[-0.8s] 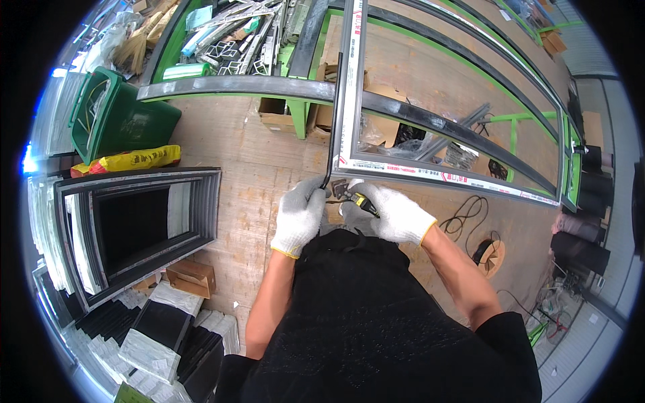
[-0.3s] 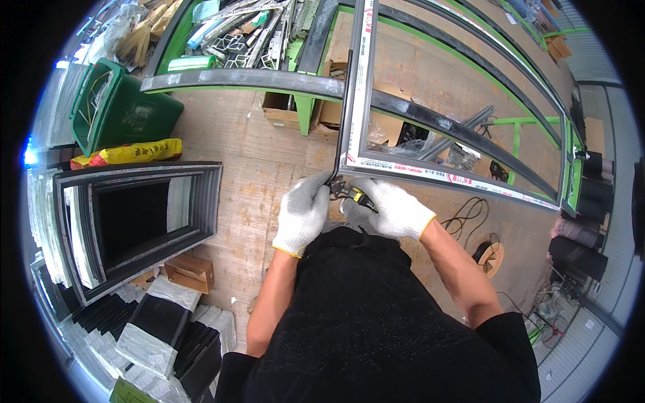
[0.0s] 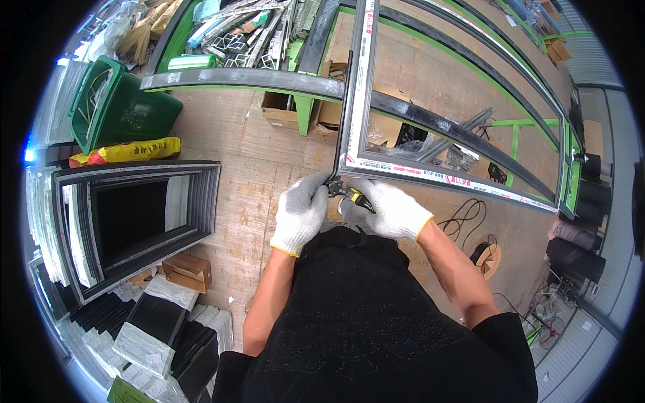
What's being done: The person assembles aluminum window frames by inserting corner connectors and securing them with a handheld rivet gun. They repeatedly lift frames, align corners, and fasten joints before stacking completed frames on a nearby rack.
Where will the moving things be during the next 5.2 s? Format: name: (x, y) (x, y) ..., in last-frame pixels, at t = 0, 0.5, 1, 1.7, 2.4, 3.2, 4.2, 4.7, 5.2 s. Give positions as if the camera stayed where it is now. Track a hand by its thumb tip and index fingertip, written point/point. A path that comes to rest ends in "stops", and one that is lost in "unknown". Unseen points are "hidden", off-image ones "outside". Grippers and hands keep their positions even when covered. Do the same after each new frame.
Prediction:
aluminum window frame with white printed tape: (459, 103) (459, 103) (449, 107) (432, 103) (431, 92) (431, 93) (426, 93) (472, 94) (454, 111)
yellow and black cutting pliers: (350, 193) (351, 200) (375, 173) (337, 120) (316, 153) (323, 146) (321, 141) (420, 166) (339, 207)
black rubber seal strip: (333, 176) (334, 171) (336, 182) (335, 173) (334, 166) (337, 158) (334, 158) (344, 177) (346, 170)
left hand: (320, 187)/(324, 174) (327, 180)/(331, 176) (335, 197)/(334, 188) (356, 172)/(356, 177) (351, 163)/(353, 175) (346, 162)/(351, 167) (344, 162)/(342, 162) (326, 164)/(332, 164) (331, 164)/(333, 162)
right hand: (364, 210)/(353, 184) (364, 217)/(357, 208) (390, 203)/(362, 152) (338, 145)/(325, 126) (332, 154)/(321, 147) (336, 157)/(319, 144) (334, 140)/(319, 136) (415, 177)/(399, 166) (324, 210)/(326, 205)

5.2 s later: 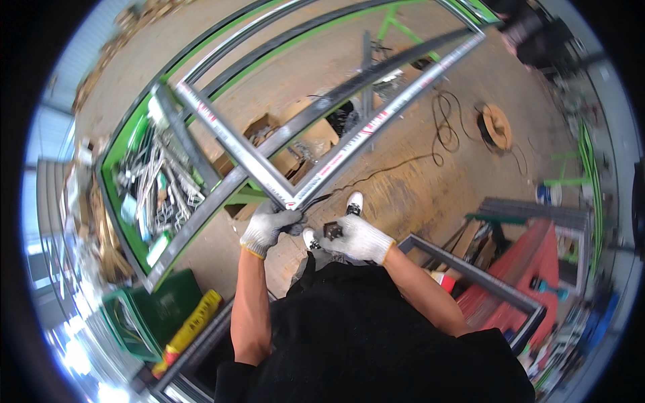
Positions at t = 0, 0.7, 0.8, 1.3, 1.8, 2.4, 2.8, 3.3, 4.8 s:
aluminum window frame with white printed tape: (317, 86) (319, 95) (311, 96) (320, 97) (353, 93) (381, 84) (379, 72) (383, 75) (340, 119)
yellow and black cutting pliers: (333, 231) (347, 195) (382, 164) (388, 155) (326, 159) (368, 147) hidden hidden (459, 149)
black rubber seal strip: (310, 205) (313, 220) (324, 210) (340, 183) (356, 151) (380, 167) (396, 146) (413, 123) (432, 154)
left hand: (296, 213)/(299, 209) (286, 248)/(289, 241) (267, 265)/(270, 257) (233, 279)/(234, 272) (259, 180)/(248, 168) (334, 161)/(326, 153) (340, 157)/(328, 146) (345, 146)/(331, 132) (353, 192)/(342, 183)
right hand: (324, 245)/(325, 239) (328, 204)/(340, 191) (364, 173)/(371, 163) (373, 157)/(375, 154) (318, 166)/(321, 165) (346, 149)/(351, 149) (409, 104)/(413, 105) (386, 117)/(387, 119) (452, 144)/(447, 154)

